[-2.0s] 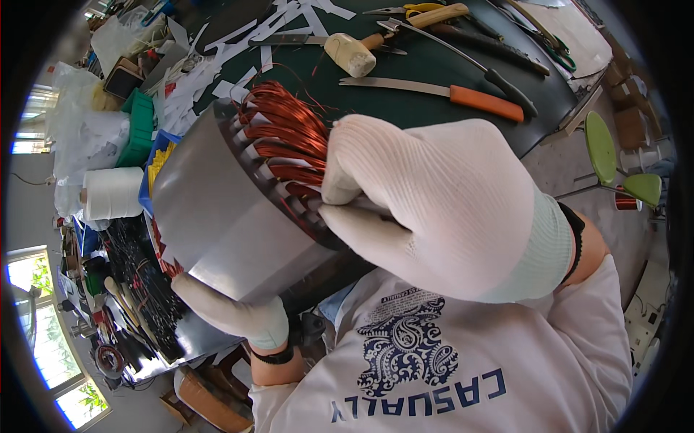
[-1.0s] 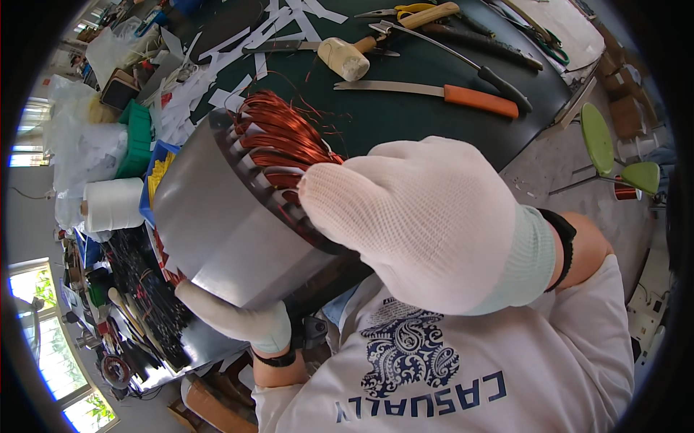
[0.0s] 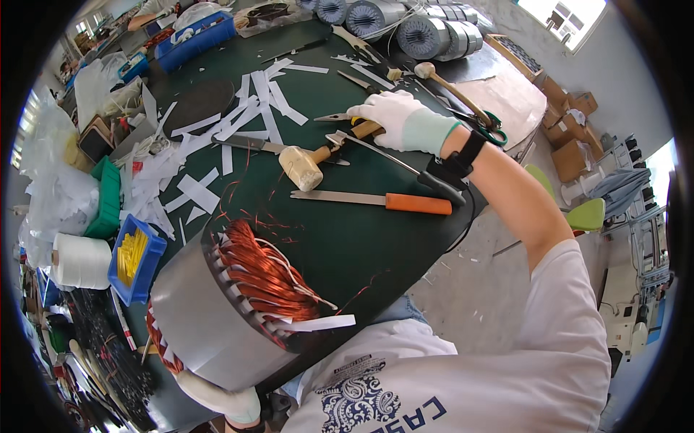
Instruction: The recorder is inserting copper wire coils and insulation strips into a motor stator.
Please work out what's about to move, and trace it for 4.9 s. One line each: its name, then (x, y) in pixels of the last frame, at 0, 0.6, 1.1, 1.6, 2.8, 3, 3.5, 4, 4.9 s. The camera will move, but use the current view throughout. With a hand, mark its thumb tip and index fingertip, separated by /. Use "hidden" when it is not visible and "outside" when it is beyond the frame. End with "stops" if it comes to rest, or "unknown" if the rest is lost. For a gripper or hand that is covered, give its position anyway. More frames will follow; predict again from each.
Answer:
yellow and black needle-nose pliers: (352, 117) (384, 79) (400, 297) (353, 276) (336, 305) (378, 292) (377, 310) (373, 310) (369, 302)
white insulation strip: (320, 323) (320, 323) (320, 323) (308, 283) (296, 303) (276, 313) hidden hidden hidden
left hand: (217, 358)/(169, 359) (226, 351)/(171, 359) (224, 333)/(164, 326) (218, 343)/(162, 333) (221, 352)/(154, 344) (217, 352)/(157, 344) (218, 355)/(156, 351) (227, 353)/(165, 358) (215, 353)/(153, 347)
right hand: (380, 136)/(355, 115) (370, 60)/(362, 56) (427, 325)/(396, 302) (389, 277)/(348, 258) (389, 293)/(363, 270) (411, 316)/(383, 297) (396, 339)/(385, 308) (386, 350)/(391, 312) (391, 318)/(374, 289)

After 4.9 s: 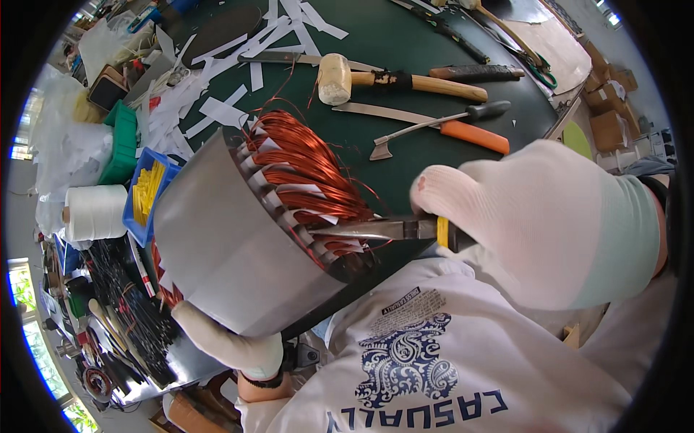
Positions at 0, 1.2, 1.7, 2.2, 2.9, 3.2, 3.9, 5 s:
motor stator with copper windings: (247, 229) (231, 241) (211, 286) (281, 205) (270, 231) (246, 244) (246, 242) (212, 293)
yellow and black needle-nose pliers: (425, 229) (398, 7) stops
flat steel blade with dark gray handle: (297, 58) (297, 58) (297, 58) (297, 58) (297, 58) (297, 58) (284, 51) (85, 155)
left hand: (241, 288)/(167, 286) (231, 286)/(181, 274) (180, 300)/(189, 231) (255, 309)/(230, 273) (264, 304)/(221, 266) (244, 308)/(203, 317) (228, 314)/(217, 268) (229, 323)/(233, 251)
right hand: (467, 244)/(450, 205) (438, 137)/(412, 106) (454, 105)/(423, 88) (448, 190)/(422, 180) (400, 217)/(372, 185) (415, 207)/(393, 193) (303, 53)/(305, 42) unknown

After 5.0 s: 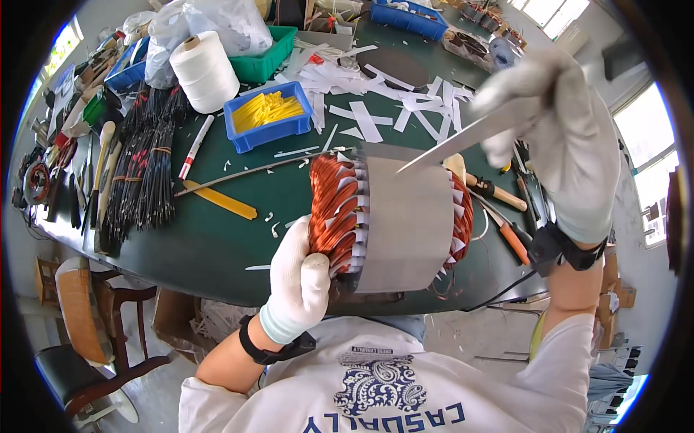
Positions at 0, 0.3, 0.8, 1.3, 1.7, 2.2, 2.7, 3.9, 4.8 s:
motor stator with copper windings: (396, 220) (400, 235) (401, 227) (400, 236) (393, 219) stops
flat steel blade with dark gray handle: (488, 124) (372, 72) (471, 12) (464, 76) (522, 180) (482, 184) (496, 229) hidden hidden
left hand: (319, 254)/(334, 213) (323, 263)/(329, 219) (325, 253)/(332, 239) (315, 247)/(333, 230) (263, 265)/(268, 253) (265, 286)/(264, 269) (274, 277)/(276, 271) (249, 290)/(246, 277) (216, 268)/(233, 248)
right hand: (580, 76)/(514, 85) (370, 104)/(363, 138) (441, 89)/(402, 138) (405, 156)/(377, 178) (514, 180)/(494, 197) (477, 197)/(464, 211) (488, 260)/(468, 264) (426, 262)/(419, 265) (430, 263)/(423, 267)

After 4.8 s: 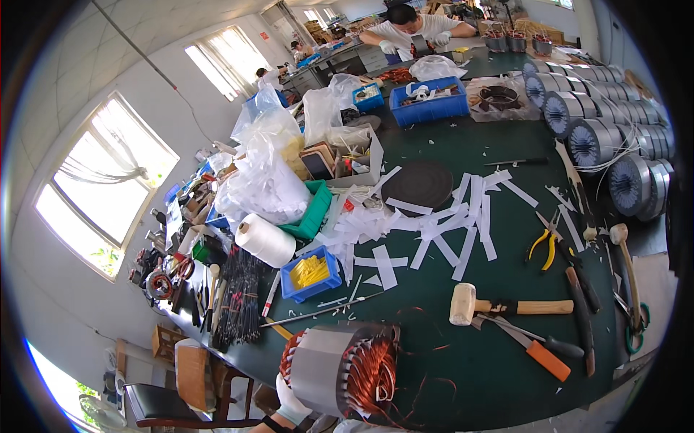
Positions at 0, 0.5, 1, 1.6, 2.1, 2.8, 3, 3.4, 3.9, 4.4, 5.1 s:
motor stator with copper windings: (334, 370) (334, 370) (334, 370) (334, 370) (334, 370) (334, 370) (334, 370) (337, 379) (342, 372) (347, 363) (329, 356)
flat steel blade with dark gray handle: hidden hidden hidden hidden hidden (584, 427) (519, 400) (449, 383) (538, 422) (402, 391) (369, 312)
left hand: (290, 370)/(304, 358) (318, 387)/(316, 380) (314, 383)/(315, 378) (322, 385)/(324, 380) (320, 383)/(321, 379) (324, 385)/(324, 381) (322, 383)/(321, 377) (321, 395)/(325, 373) (322, 382)/(324, 366) (312, 381)/(326, 351) (293, 358)/(317, 337)
right hand: (490, 367)/(486, 370) (486, 381)/(481, 383) (483, 404)/(478, 405) (485, 416)/(480, 416) (491, 410)/(485, 411) (562, 418)/(552, 403) (481, 414)/(476, 402) (438, 410)/(444, 406) (561, 409)/(533, 400) (391, 400)/(374, 405) (367, 355)/(376, 346)

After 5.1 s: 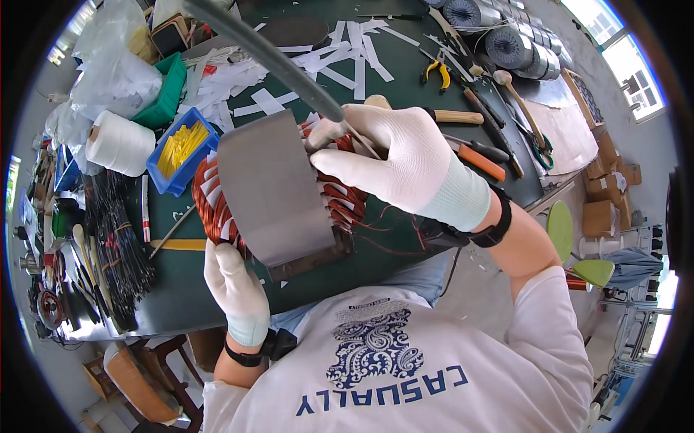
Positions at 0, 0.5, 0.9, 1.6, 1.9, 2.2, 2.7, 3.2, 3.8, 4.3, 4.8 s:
motor stator with copper windings: (276, 189) (276, 187) (278, 188) (282, 189) (287, 188) (285, 185) (291, 187) (303, 184) (273, 180) (279, 190) (277, 188)
flat steel blade with dark gray handle: (314, 97) (423, 185) (474, 91) (491, 121) (423, 121) (435, 123) (390, 131) (395, 158) (382, 136) (391, 139) (391, 137)
left hand: (215, 248)/(226, 211) (215, 252)/(224, 214) (221, 248)/(232, 216) (233, 247)/(238, 212) (240, 244)/(250, 219) (241, 245)/(249, 221) (237, 246)/(246, 222) (233, 250)/(241, 216) (231, 222)/(236, 200) (228, 222)/(239, 224) (223, 223)/(232, 228)
right hand: (333, 159)/(332, 150) (371, 227)/(365, 216) (525, 59)/(461, 61) (506, 116)/(470, 132) (452, 119)/(429, 142) (459, 114)/(436, 125) (409, 149)/(402, 155) (399, 175)/(389, 168) stops

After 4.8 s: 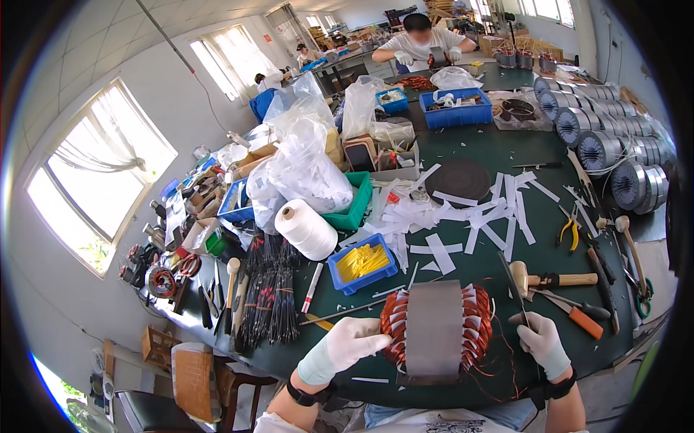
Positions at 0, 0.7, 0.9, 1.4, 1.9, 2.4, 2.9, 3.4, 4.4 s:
yellow and black needle-nose pliers: (570, 228) (570, 228) (570, 228) (570, 228) (570, 228) (555, 230) (527, 232) (410, 322) hidden
flat steel blade with dark gray handle: (520, 303) (517, 304) (518, 308) (509, 322) (493, 370) stops
left hand: (388, 335)/(389, 338) (389, 335)/(396, 315) (388, 331)/(398, 318) (380, 325)/(388, 315) (378, 322)/(386, 309) (401, 328)/(410, 320) (402, 329)/(413, 317) (401, 328)/(417, 313) (412, 326)/(416, 331)
right hand: (523, 329)/(514, 325) (524, 326)/(515, 320) (525, 327)/(516, 321) (511, 338)/(512, 320) (556, 295)/(559, 277) (558, 237)/(571, 216) (529, 253)/(518, 231) (433, 306)/(438, 291) (437, 313)/(437, 295)

